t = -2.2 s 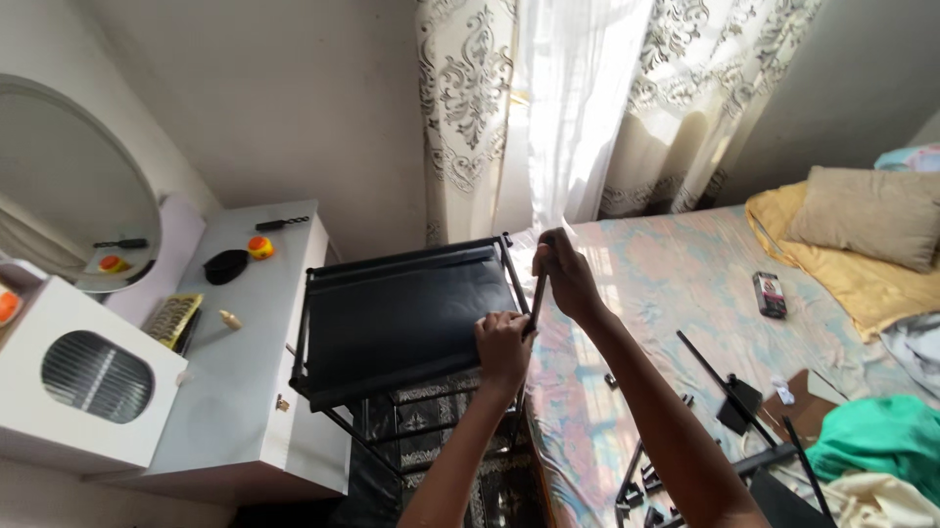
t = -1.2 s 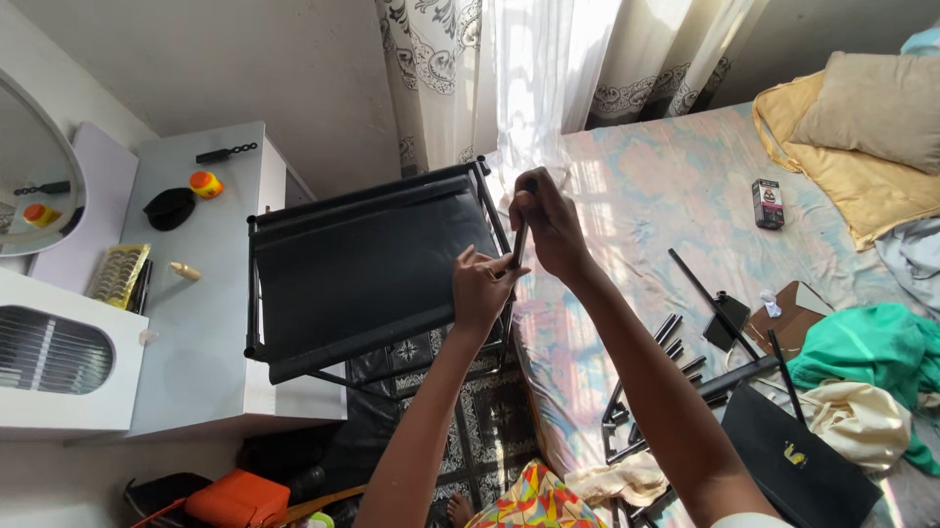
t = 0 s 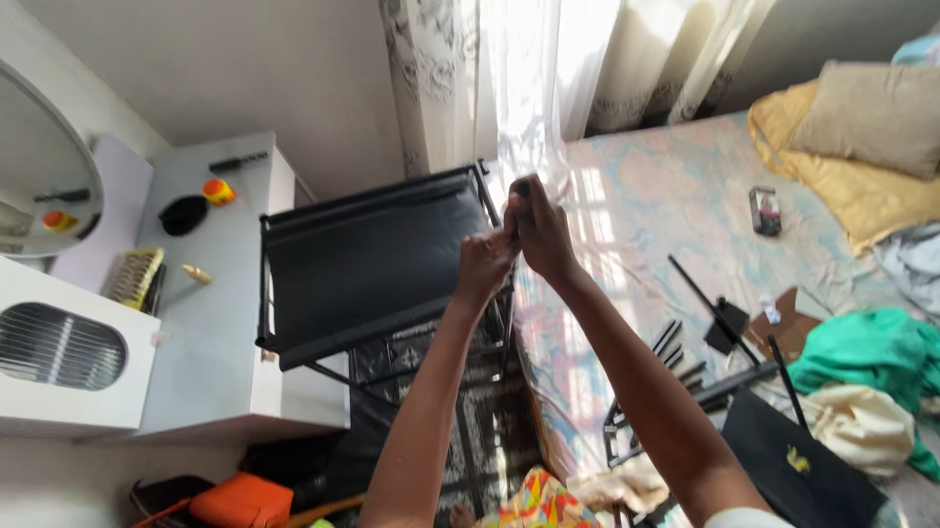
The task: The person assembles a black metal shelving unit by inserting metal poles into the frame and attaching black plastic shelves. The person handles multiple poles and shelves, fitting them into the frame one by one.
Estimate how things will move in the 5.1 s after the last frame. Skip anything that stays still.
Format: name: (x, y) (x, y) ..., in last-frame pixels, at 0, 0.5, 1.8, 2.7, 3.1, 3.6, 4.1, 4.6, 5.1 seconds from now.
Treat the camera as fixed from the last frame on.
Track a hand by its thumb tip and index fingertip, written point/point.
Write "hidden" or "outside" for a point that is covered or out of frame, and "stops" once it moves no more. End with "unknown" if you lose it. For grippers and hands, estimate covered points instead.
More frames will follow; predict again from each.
short black metal pole: (514, 229) (516, 208) hidden (550, 236) stops
black metal pole with T-shaped end: hidden hidden hidden (654, 447) (654, 447) (633, 451) (641, 438) (668, 426) (671, 434)
black plastic connector: (519, 188) (561, 226) (513, 250) (599, 420) (625, 399) hidden hidden hidden hidden
left hand: (522, 242)/(519, 232) (530, 236)/(517, 221) (509, 277)/(501, 250) (592, 442)/(576, 403) (570, 433)/(549, 406) (584, 434)/(566, 405) (634, 404)/(622, 387) (664, 427)/(652, 439) (681, 436)/(675, 448)
right hand: (516, 193)/(512, 191) (577, 214)/(560, 207) (531, 249)/(526, 223) (605, 409)/(602, 409) (628, 386)/(636, 388) (657, 401)/(681, 397) (688, 397)/(686, 397) (727, 397)/(721, 393) (753, 397)/(737, 384)

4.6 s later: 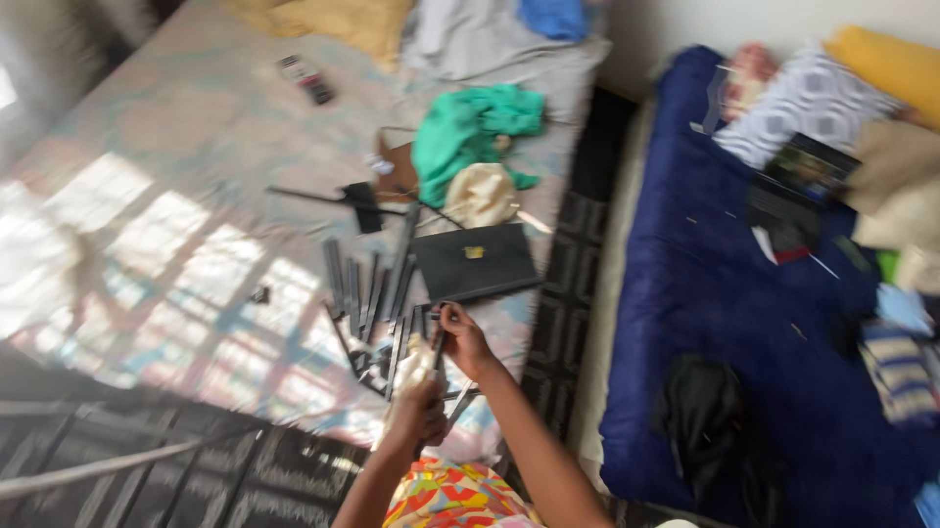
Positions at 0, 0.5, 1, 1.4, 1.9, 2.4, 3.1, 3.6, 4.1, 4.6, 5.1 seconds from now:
short black metal pole: (59, 475) (59, 475) (59, 475) (59, 475) (59, 475) (59, 475) (59, 475) (59, 475) (59, 475) (59, 475) (103, 460)
black metal pole with T-shaped end: (438, 359) (437, 396) outside outside outside outside hidden hidden outside outside outside
left hand: (431, 383)/(433, 403) (434, 421)/(438, 444) outside outside outside outside (92, 364)/(87, 343) (52, 400)/(40, 374) outside outside outside
right hand: (444, 311)/(439, 310) (452, 314)/(436, 313) (259, 527)/(233, 525) unknown

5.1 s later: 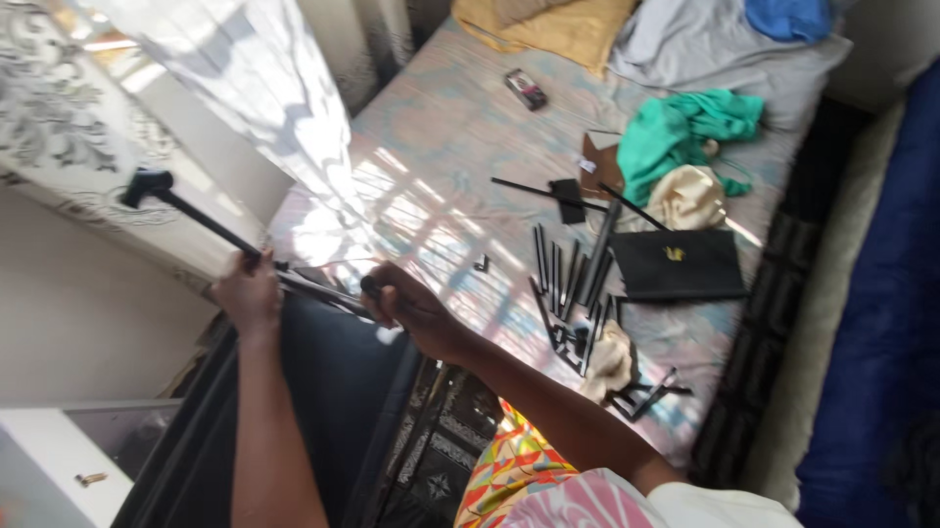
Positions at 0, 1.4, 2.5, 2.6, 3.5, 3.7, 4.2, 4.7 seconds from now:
short black metal pole: (379, 293) (365, 308) (308, 330) stops
black metal pole with T-shaped end: (206, 223) (203, 227) (230, 217) stops
small cream cloth: (608, 361) (608, 361) (608, 361) (608, 361) (586, 347) (592, 339) (494, 346) (496, 337)
left hand: (268, 249)/(259, 253) (268, 251)/(262, 250) (425, 335)/(395, 332) (445, 332)/(420, 326) (518, 339)/(495, 321) (535, 349)/(512, 339) (493, 339)/(493, 348) (492, 340)/(502, 343)
right hand: (394, 292)/(367, 297) (389, 317)/(385, 307) (551, 320)/(550, 297) (557, 313)/(555, 295) (596, 319)/(609, 302) (609, 313)/(609, 323) (510, 354)/(511, 351) (523, 320)/(519, 312)

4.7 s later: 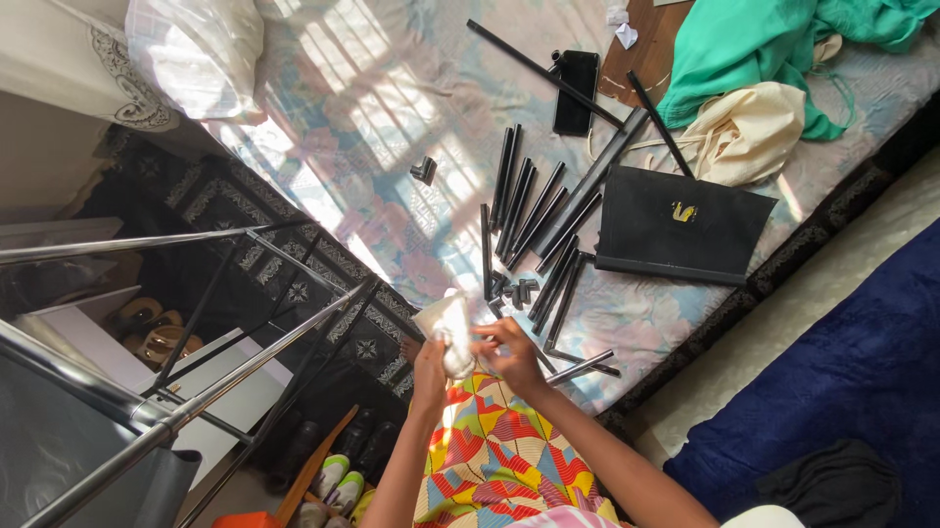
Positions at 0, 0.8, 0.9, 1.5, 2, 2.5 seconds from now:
short black metal pole: (88, 481) (88, 481) (88, 481) (88, 481) (88, 481) outside
small cream cloth: (446, 329) (453, 296) (448, 290) (407, 451) outside outside
black plastic corner connector: hidden (469, 331) (496, 303) (411, 463) outside outside
left hand: (439, 338)/(452, 337) (447, 310)/(447, 307) (443, 296)/(441, 289) (414, 507)/(383, 494) outside outside
right hand: (478, 346)/(476, 331) (480, 342)/(479, 328) (508, 320)/(499, 303) (441, 447)/(408, 404) outside outside

